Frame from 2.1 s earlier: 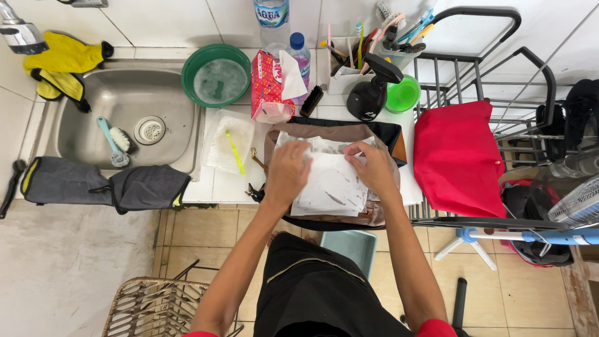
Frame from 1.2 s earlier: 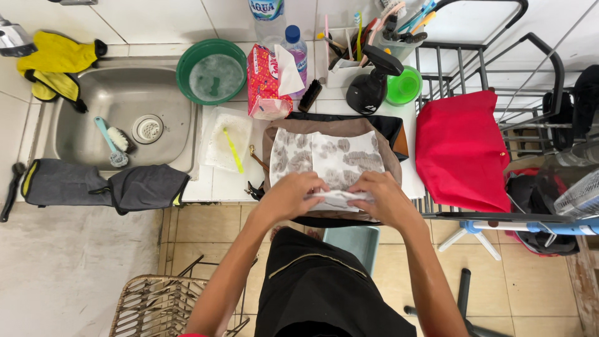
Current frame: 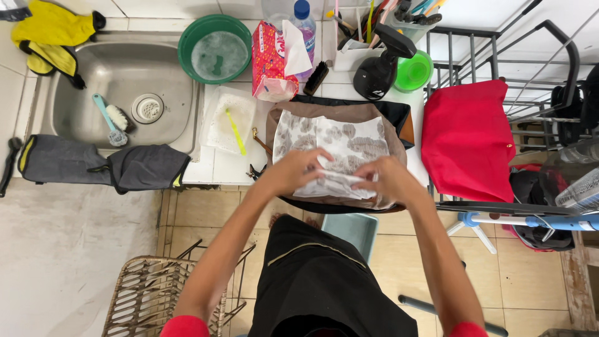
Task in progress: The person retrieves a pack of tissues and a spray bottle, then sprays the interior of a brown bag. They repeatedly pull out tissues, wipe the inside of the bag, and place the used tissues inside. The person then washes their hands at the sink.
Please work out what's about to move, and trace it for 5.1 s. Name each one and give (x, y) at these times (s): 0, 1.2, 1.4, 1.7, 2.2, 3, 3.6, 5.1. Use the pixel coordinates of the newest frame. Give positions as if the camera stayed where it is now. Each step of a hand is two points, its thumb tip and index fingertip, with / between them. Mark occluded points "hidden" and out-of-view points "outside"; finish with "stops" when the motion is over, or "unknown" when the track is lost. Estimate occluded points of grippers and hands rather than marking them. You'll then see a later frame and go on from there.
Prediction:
brown bag: (337, 154) (328, 154) (329, 157) (329, 158) (324, 200) stops
damp white tissue: (333, 182) (334, 230) (324, 233) (319, 228) (317, 227) (317, 227) (317, 227) hidden
white tissue: (296, 50) (296, 50) (296, 50) (296, 50) (296, 50) (359, 123) (383, 202) (330, 204)
left hand: (324, 186)/(332, 169) (324, 242)/(319, 242) (320, 246)/(317, 245) (316, 245)/(320, 241) (285, 205)/(282, 198) (324, 177)/(354, 138) (346, 207)/(366, 192) (307, 192)/(302, 190)
right hand: (356, 193)/(352, 188) (353, 240)/(348, 238) (342, 243)/(337, 240) (340, 242)/(337, 240) (345, 200)/(362, 210) (351, 198)/(348, 197) (385, 219)/(385, 219) (352, 190)/(358, 183)

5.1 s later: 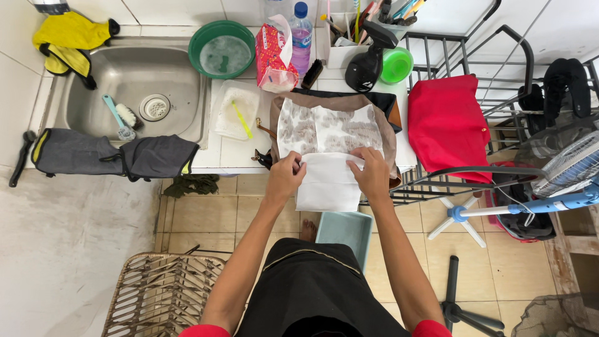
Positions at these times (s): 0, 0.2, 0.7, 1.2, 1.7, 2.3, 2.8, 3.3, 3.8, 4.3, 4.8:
white tissue: (328, 182) (327, 182) (325, 184) (329, 184) (328, 176) (331, 133) (330, 135) (329, 138) hidden hidden hidden
white tissue: (283, 39) (283, 39) (283, 39) (283, 39) (283, 39) (283, 39) (283, 39) (283, 39) (283, 39) (283, 39) (282, 2)
left hand: (308, 167)/(304, 166) (308, 166)/(300, 167) (308, 198)/(298, 201) (321, 201)/(314, 202) (320, 218)/(317, 189) (324, 148)/(322, 139) (316, 140)/(317, 131) (311, 145)/(310, 138) (236, 193)/(239, 195) (240, 146)/(252, 151) (250, 143)/(254, 148)
right hand: (348, 166)/(353, 158) (349, 167)/(353, 162) (349, 177)/(343, 175) (339, 206)/(327, 192) (343, 200)/(336, 194) (346, 149)/(341, 137) (347, 146)/(345, 136) (350, 148)/(351, 143) (384, 170)/(386, 177) (296, 45)/(314, 49) (310, 8)/(313, 4)

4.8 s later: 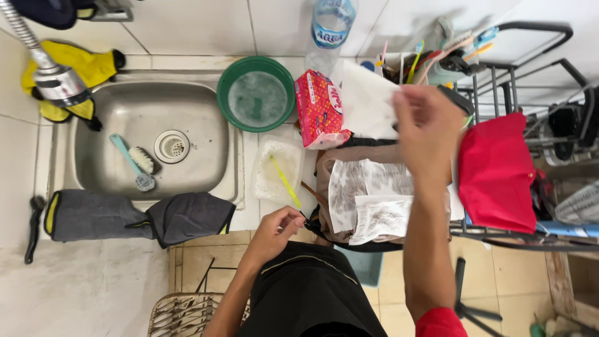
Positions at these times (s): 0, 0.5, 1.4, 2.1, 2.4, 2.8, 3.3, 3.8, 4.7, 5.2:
white tissue: (368, 98) (498, 241) (499, 294) (426, 305) (388, 274) (392, 273) (430, 303) (387, 273) (373, 283) (375, 263)
left hand: (303, 223)/(305, 224) (338, 262)/(332, 264) (341, 252)/(340, 254) (395, 285)/(394, 276) (360, 255)/(363, 258) (373, 274)/(370, 258) (413, 307)/(421, 290) (380, 286)/(378, 261) (345, 277)/(350, 257) (350, 258)/(338, 249)
right hand: (397, 100)/(399, 95) (593, 262)/(598, 249) (543, 283)/(540, 283) (464, 271)/(427, 259) (409, 290)/(404, 265) (410, 276)/(403, 269) (437, 307)/(425, 290) (404, 279)/(399, 267) (393, 281)/(397, 262) (398, 263)/(411, 254)

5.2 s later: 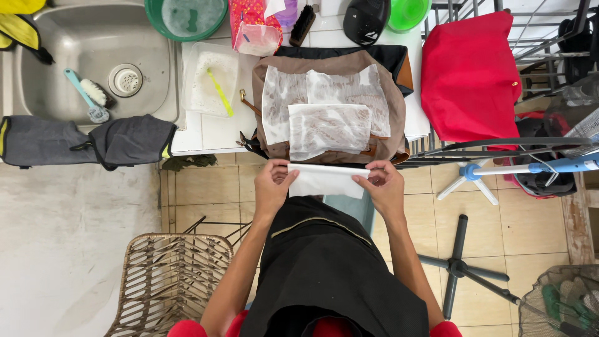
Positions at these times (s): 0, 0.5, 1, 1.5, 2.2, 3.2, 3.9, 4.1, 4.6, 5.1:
white tissue: (327, 181) (328, 164) (328, 161) (325, 160) (326, 158) (336, 158) (333, 156) (324, 155) stops
white tissue: (274, 7) (274, 7) (274, 7) (274, 7) (274, 7) (274, 7) (274, 7) (274, 7) outside outside
left hand: (299, 176)/(289, 169) (299, 161)/(288, 163) (303, 159)/(289, 167) (306, 164)/(299, 163) (311, 174)/(315, 165) (328, 179)/(328, 161) (332, 173)/(334, 165) (309, 159)/(310, 153) (267, 51)/(256, 13) (210, 49)/(259, 11)
right hand: (354, 182)/(370, 172) (355, 163)/(368, 161) (360, 157)/(370, 159) (331, 169)/(333, 167) (338, 161)/(340, 160) (354, 160)/(357, 159) (361, 162)/(365, 162) (343, 92)/(346, 101) (268, 7)/(282, 7) outside

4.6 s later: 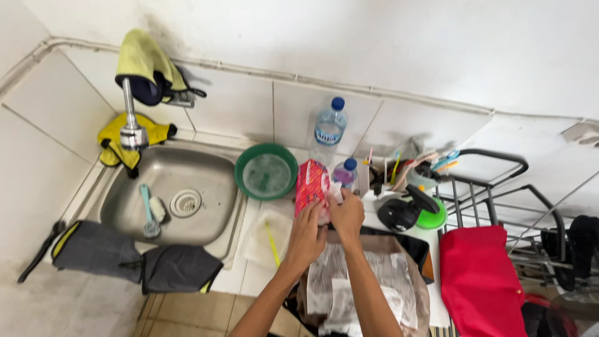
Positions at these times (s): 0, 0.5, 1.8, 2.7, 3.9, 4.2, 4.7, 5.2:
brown bag: (365, 284) (365, 284) (365, 284) (365, 284) (365, 284) (365, 284) (365, 284) (348, 278)
white tissue: (334, 192) (343, 221) outside outside outside (406, 335) outside outside
left hand: (327, 233)/(326, 207) (305, 251)/(334, 216) outside outside (439, 325)/(434, 315) (408, 312)/(410, 305) (418, 325)/(413, 327) (405, 329)/(416, 316)
right hand: (331, 198)/(339, 197) (393, 230)/(393, 228) outside outside outside outside outside outside

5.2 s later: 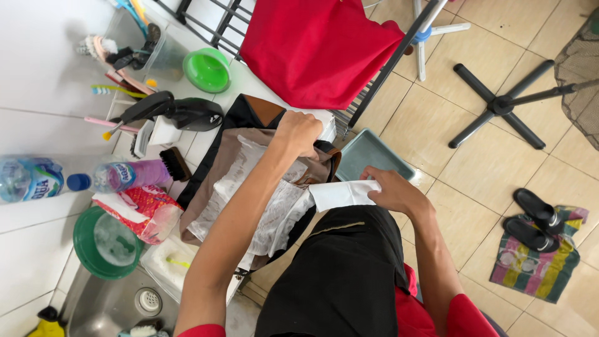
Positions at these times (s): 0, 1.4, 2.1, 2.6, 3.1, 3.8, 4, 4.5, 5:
brown bag: (257, 192) (259, 187) (236, 204) stops
white tissue: (344, 194) (357, 215) (332, 204) (305, 214) (300, 210) (332, 227) (324, 201) (297, 168) (297, 150)
left hand: (319, 163)/(312, 146) (279, 149)/(279, 137) (309, 202)/(307, 195) (318, 190)/(303, 197) (319, 193)/(297, 200) (329, 219)/(322, 202) (320, 185)/(304, 196) (272, 143)/(272, 153) (269, 126)/(266, 122)
right hand: (374, 200)/(365, 191) (381, 225)/(364, 227) (368, 211)/(370, 169) (316, 238)/(319, 214) (313, 254)/(315, 227) (329, 202)/(322, 195) (363, 203)/(328, 170) (335, 173)/(331, 164) (338, 164)/(353, 154)

